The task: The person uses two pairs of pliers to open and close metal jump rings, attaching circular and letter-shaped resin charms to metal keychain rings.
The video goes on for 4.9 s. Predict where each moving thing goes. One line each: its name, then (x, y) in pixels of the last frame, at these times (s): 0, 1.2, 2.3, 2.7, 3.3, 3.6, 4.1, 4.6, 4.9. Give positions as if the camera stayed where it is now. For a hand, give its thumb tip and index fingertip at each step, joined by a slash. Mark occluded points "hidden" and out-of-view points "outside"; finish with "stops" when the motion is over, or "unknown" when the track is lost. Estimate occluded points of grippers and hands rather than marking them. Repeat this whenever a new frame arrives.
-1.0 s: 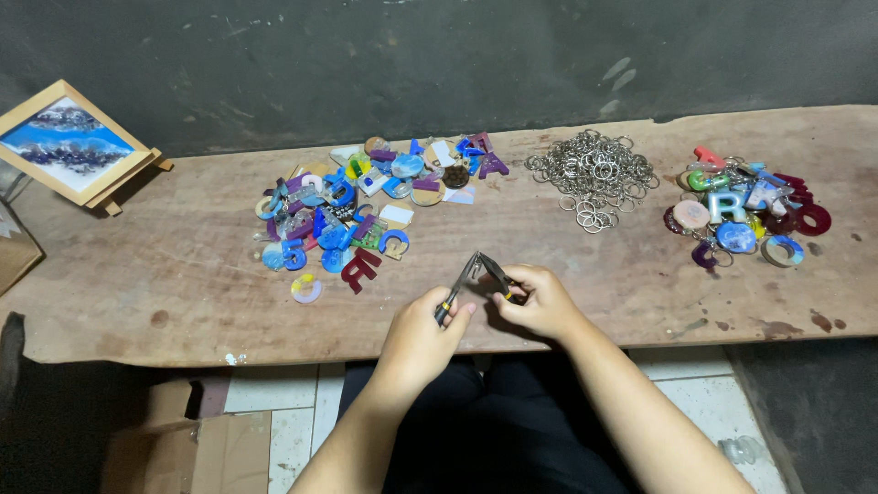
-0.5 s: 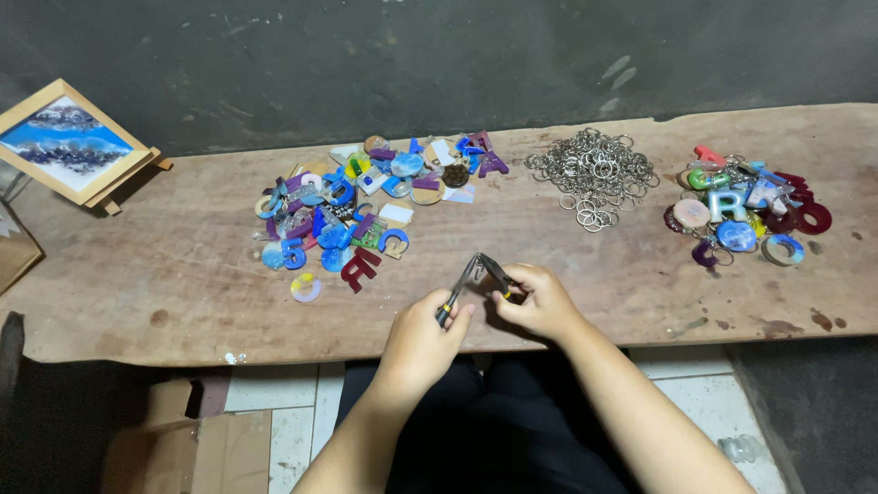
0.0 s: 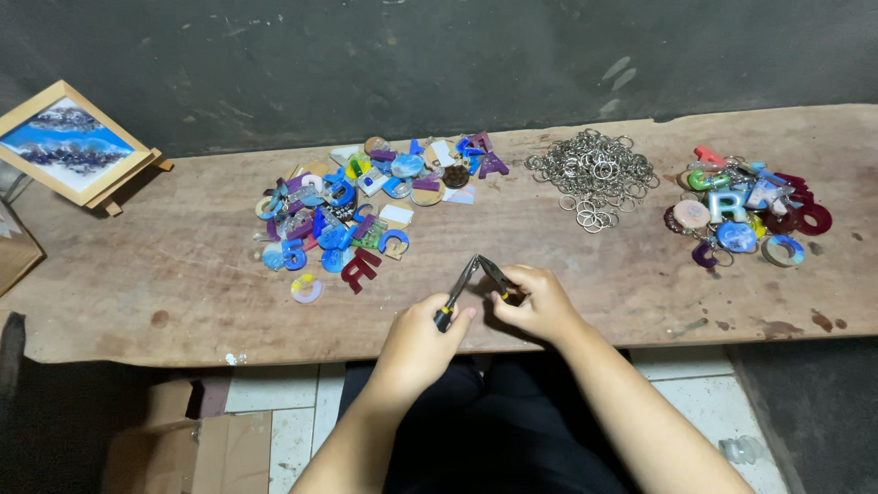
needle-nose pliers with black and yellow handles: (505, 288) (512, 293) (502, 305) (504, 309) (511, 312) (506, 309) (512, 310) stops
left hand: (469, 311)/(452, 330) (479, 311)/(465, 320) (475, 322)/(461, 321) (474, 326)/(462, 320) (472, 317)/(460, 320) (468, 315)/(457, 319) (483, 325)/(472, 326) stops
right hand: (493, 299)/(489, 283) (501, 306)/(491, 294) (481, 323)/(467, 311) (495, 329)/(478, 327) (508, 328)/(488, 321) (486, 326)/(476, 319) (495, 338)/(491, 295) (500, 340)/(490, 299) (503, 342)/(492, 298)

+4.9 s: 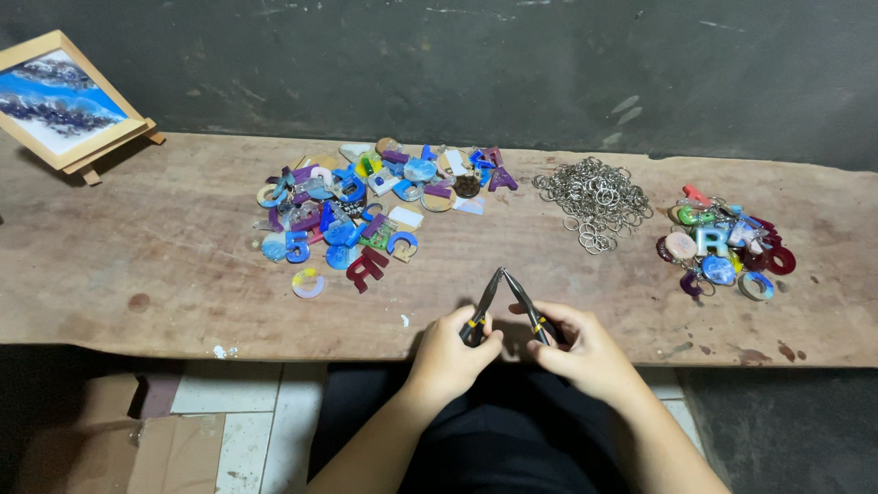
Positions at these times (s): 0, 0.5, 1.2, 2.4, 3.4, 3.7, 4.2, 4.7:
needle-nose pliers with black and yellow handles: (479, 314) (479, 318) (474, 320) (480, 323) (480, 325) (483, 326) (462, 294) (451, 271)
needle-nose pliers with black and yellow handles: (535, 318) (533, 321) (541, 320) (550, 323) (552, 319) (553, 319) (556, 284) (571, 253)
metal keychain ring with short chain and jump ring: (501, 273) (500, 285) (499, 289) (499, 287) (507, 291) (507, 291) (516, 258) (530, 233)
left hand: (501, 336)/(487, 336) (498, 338)/(486, 337) (490, 338)/(479, 341) (493, 340)/(484, 342) (489, 341)/(482, 345) (490, 341)/(483, 346) (474, 314)/(455, 282) (471, 278)/(442, 253)
right hand: (521, 347)/(510, 304) (518, 349)/(504, 318) (550, 344)/(513, 323) (530, 335)/(533, 328) (542, 326)/(549, 314) (546, 327)/(550, 319) (545, 289)/(549, 284) (562, 261)/(571, 248)

